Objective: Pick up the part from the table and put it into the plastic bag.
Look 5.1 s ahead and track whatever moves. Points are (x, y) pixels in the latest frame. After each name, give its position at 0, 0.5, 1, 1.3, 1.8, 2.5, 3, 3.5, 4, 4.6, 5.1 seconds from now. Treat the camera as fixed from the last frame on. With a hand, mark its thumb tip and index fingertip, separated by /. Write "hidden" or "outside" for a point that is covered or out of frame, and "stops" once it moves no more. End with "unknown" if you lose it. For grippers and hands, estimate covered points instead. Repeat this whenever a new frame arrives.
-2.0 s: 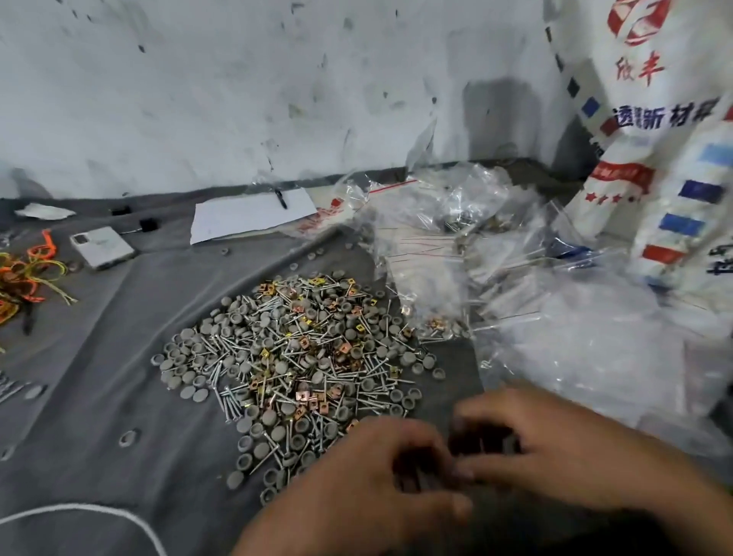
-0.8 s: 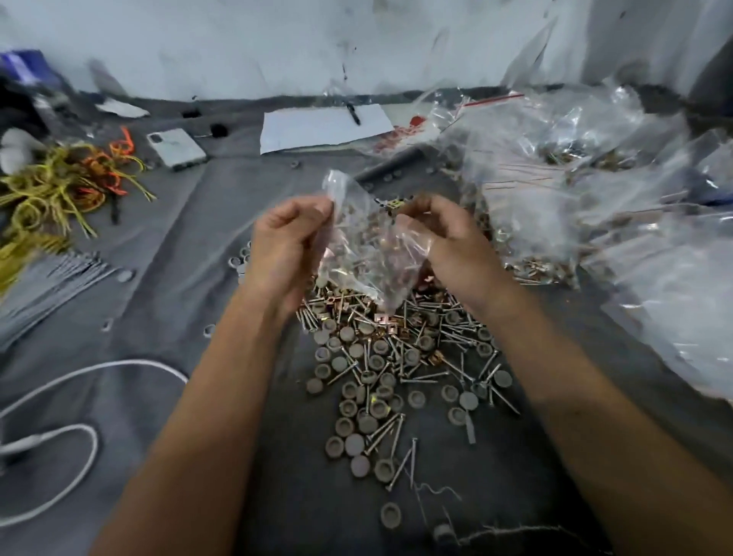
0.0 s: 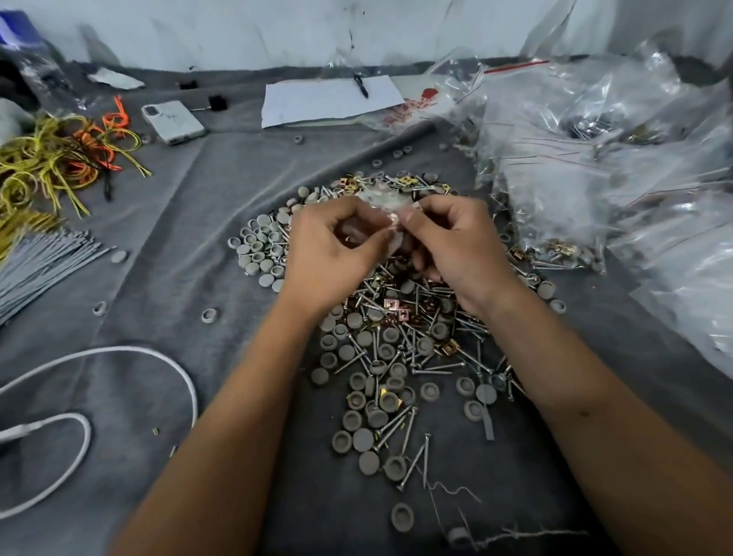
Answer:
small clear plastic bag: (387, 213) (388, 211) (386, 218) (394, 214) (379, 205) (342, 193) (341, 198) (349, 202) stops
left hand: (388, 232)/(387, 234) (398, 247)/(399, 239) (399, 247)/(400, 250) (405, 246)/(404, 252) (396, 241)/(398, 248) (328, 217)/(328, 212) (321, 216)/(322, 212) (329, 222)/(331, 221) (335, 224)/(336, 222) stops
right hand: (402, 210)/(399, 231) (410, 232)/(418, 236) (406, 218)/(411, 235) (403, 219)/(407, 238) (396, 229)/(406, 241) (350, 317)/(379, 291) (369, 509)/(348, 445) (360, 442)/(368, 422) (337, 423)/(340, 404) (345, 395)/(345, 367) unknown

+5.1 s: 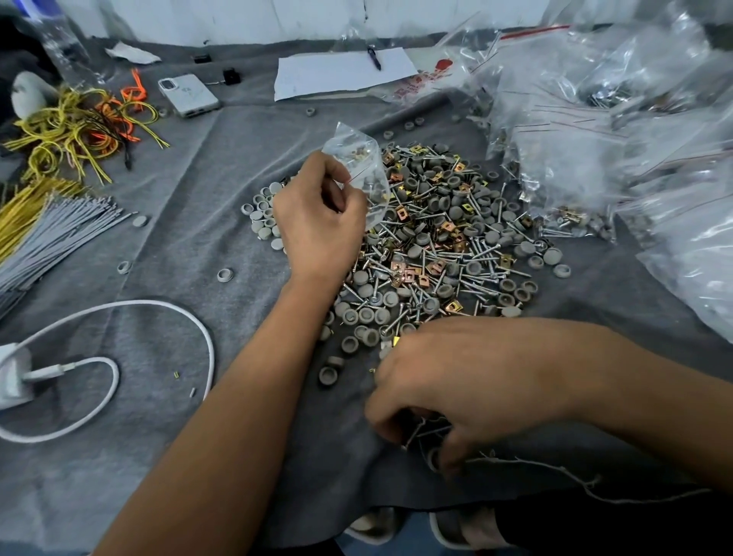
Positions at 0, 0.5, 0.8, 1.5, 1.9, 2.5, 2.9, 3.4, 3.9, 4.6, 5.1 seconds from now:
small clear plastic bag: (360, 164) (361, 166) (359, 164) (374, 177) (379, 180) (376, 183) (372, 184) (377, 184) (379, 184) (378, 186) (372, 180)
thin white string: (567, 472) (583, 482) (565, 484) (541, 376) (537, 358) (528, 324) (528, 324) hidden hidden hidden hidden
left hand: (344, 189)/(347, 186) (346, 191)/(350, 187) (346, 190)/(347, 188) (372, 191)/(370, 198) (375, 190)/(377, 200) (362, 184)/(366, 199) (355, 185)/(361, 198) (358, 186)/(361, 198) (360, 189)/(365, 201) (365, 189)/(370, 204) (349, 183)/(357, 180)

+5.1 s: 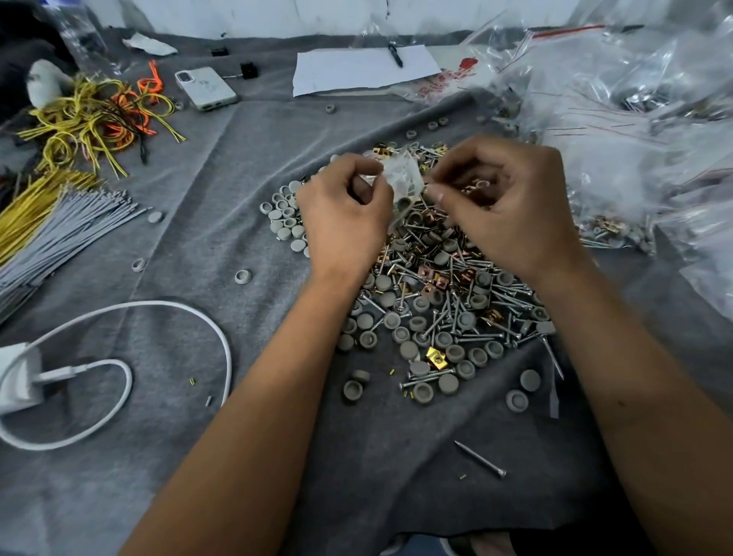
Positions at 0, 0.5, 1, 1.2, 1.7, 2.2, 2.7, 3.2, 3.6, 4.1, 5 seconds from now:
grey plastic cap: (361, 375) (361, 375) (361, 375) (361, 375) (361, 375) (361, 375) (361, 375) (361, 375) (361, 375) (384, 227) hidden
grey plastic cap: (368, 339) (368, 339) (385, 247) hidden hidden hidden hidden hidden hidden hidden hidden
grey plastic cap: (365, 321) (365, 321) (365, 321) (365, 321) (365, 321) (365, 321) (398, 222) hidden hidden hidden hidden
left hand: (376, 184)/(385, 181) (374, 189)/(381, 191) (382, 186)/(389, 188) (394, 187)/(398, 193) (386, 186)/(391, 195) (363, 185)/(372, 192) (375, 185)/(382, 191) (389, 189)/(391, 198) (375, 182)/(380, 190) (382, 189)/(387, 193) (387, 186)/(391, 196)
right hand: (430, 192)/(435, 178) (370, 349)/(365, 323) (385, 242)/(388, 241) (424, 196)/(428, 189) (436, 194)/(436, 182) (361, 335)/(357, 313) (393, 230)/(408, 215) (425, 204)/(428, 190) (362, 372)/(354, 348) (389, 232)/(388, 219) (397, 335)/(411, 327)

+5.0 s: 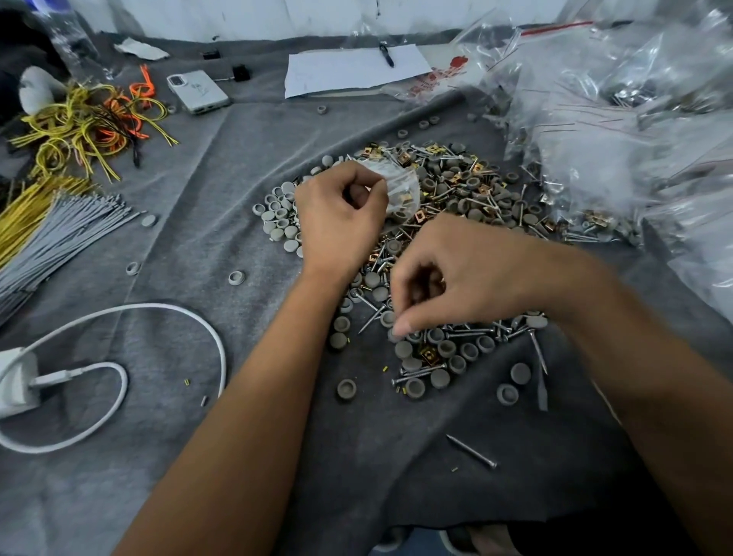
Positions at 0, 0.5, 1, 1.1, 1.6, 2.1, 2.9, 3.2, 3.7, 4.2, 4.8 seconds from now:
long silver screw: (472, 452) (483, 462) (444, 320) (438, 297) (411, 197) hidden hidden hidden hidden hidden hidden
long silver screw: (419, 373) (419, 373) (419, 373) (419, 373) (419, 373) (419, 373) (406, 331) (401, 314) (407, 221) hidden hidden
left hand: (378, 185)/(382, 195) (377, 186)/(381, 198) (377, 185)/(381, 195) (378, 185)/(382, 195) (387, 186)/(389, 195) (385, 185)/(387, 195) (373, 183)/(379, 193) (376, 186)/(382, 190) (387, 189)/(389, 197) (385, 186)/(391, 193) (368, 178)/(375, 181)
right hand: (389, 331)/(402, 323) (438, 453)/(461, 429) (450, 439)/(460, 425) (436, 376)/(441, 376) (428, 194)/(419, 188) (424, 183)/(425, 177) (388, 406)/(390, 386) (371, 302)/(378, 297) (426, 180)/(427, 178) (411, 199)/(414, 195) (375, 303)/(375, 292)

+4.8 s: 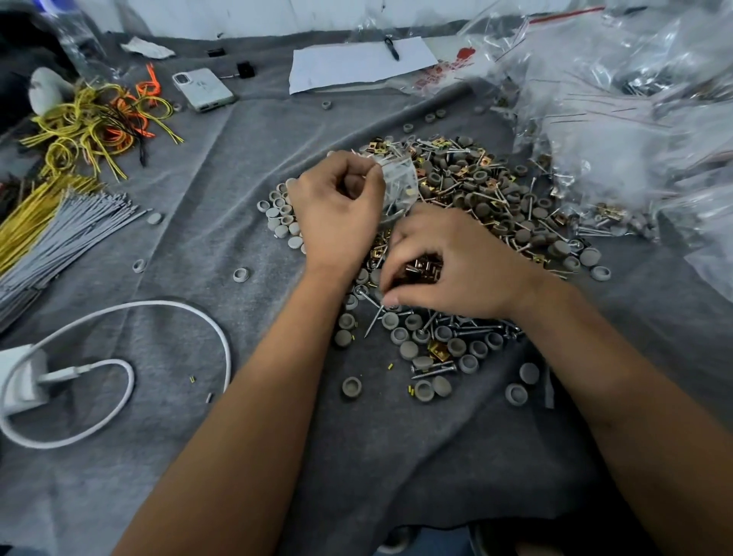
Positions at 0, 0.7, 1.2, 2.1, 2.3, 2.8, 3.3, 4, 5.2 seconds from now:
small clear plastic bag: (397, 181) (398, 174) (411, 183) (394, 183) (394, 182) (398, 179) (412, 178) (403, 179) (392, 174)
long silver screw: (374, 321) (375, 235) hidden hidden hidden hidden hidden hidden hidden
left hand: (372, 172)/(379, 175) (374, 177)/(382, 182) (395, 181)/(397, 190) (367, 171)/(376, 174) (366, 170)/(375, 174) (373, 174)/(380, 177) (399, 183)/(402, 192) (377, 171)/(384, 178) (369, 168)/(373, 172)
right hand: (379, 300)/(379, 289) (391, 235)/(390, 236) (418, 206)/(424, 196) (389, 316)/(378, 303) (388, 318)/(388, 307) (400, 230)/(400, 230) (425, 207)/(422, 187) (422, 193)/(428, 190) (419, 225)/(415, 218)

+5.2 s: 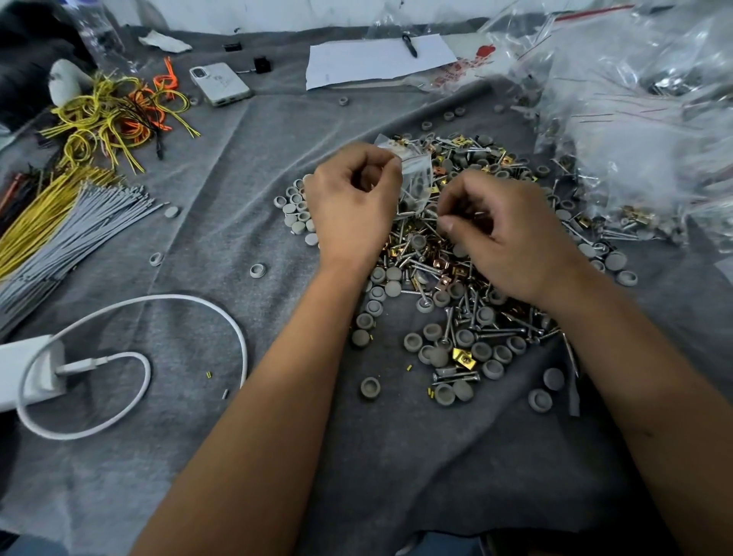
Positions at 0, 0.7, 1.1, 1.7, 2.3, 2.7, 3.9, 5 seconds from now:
small clear plastic bag: (413, 172) (433, 168) (419, 178) (421, 180) (421, 178) (422, 178) (434, 184) (430, 188)
left hand: (391, 166)/(394, 169) (418, 173)/(417, 179) (397, 164)/(400, 167) (397, 165)/(403, 169) (397, 166)/(402, 171) (397, 166)/(402, 171) (420, 176)/(421, 182) (407, 167)/(412, 171)
right hand: (441, 224)/(438, 217) (442, 208)/(439, 191) (434, 283)/(437, 259) (429, 256)/(437, 249) (438, 244)/(447, 229) (444, 246)/(440, 240) (446, 205)/(444, 189) (451, 275)/(460, 266)

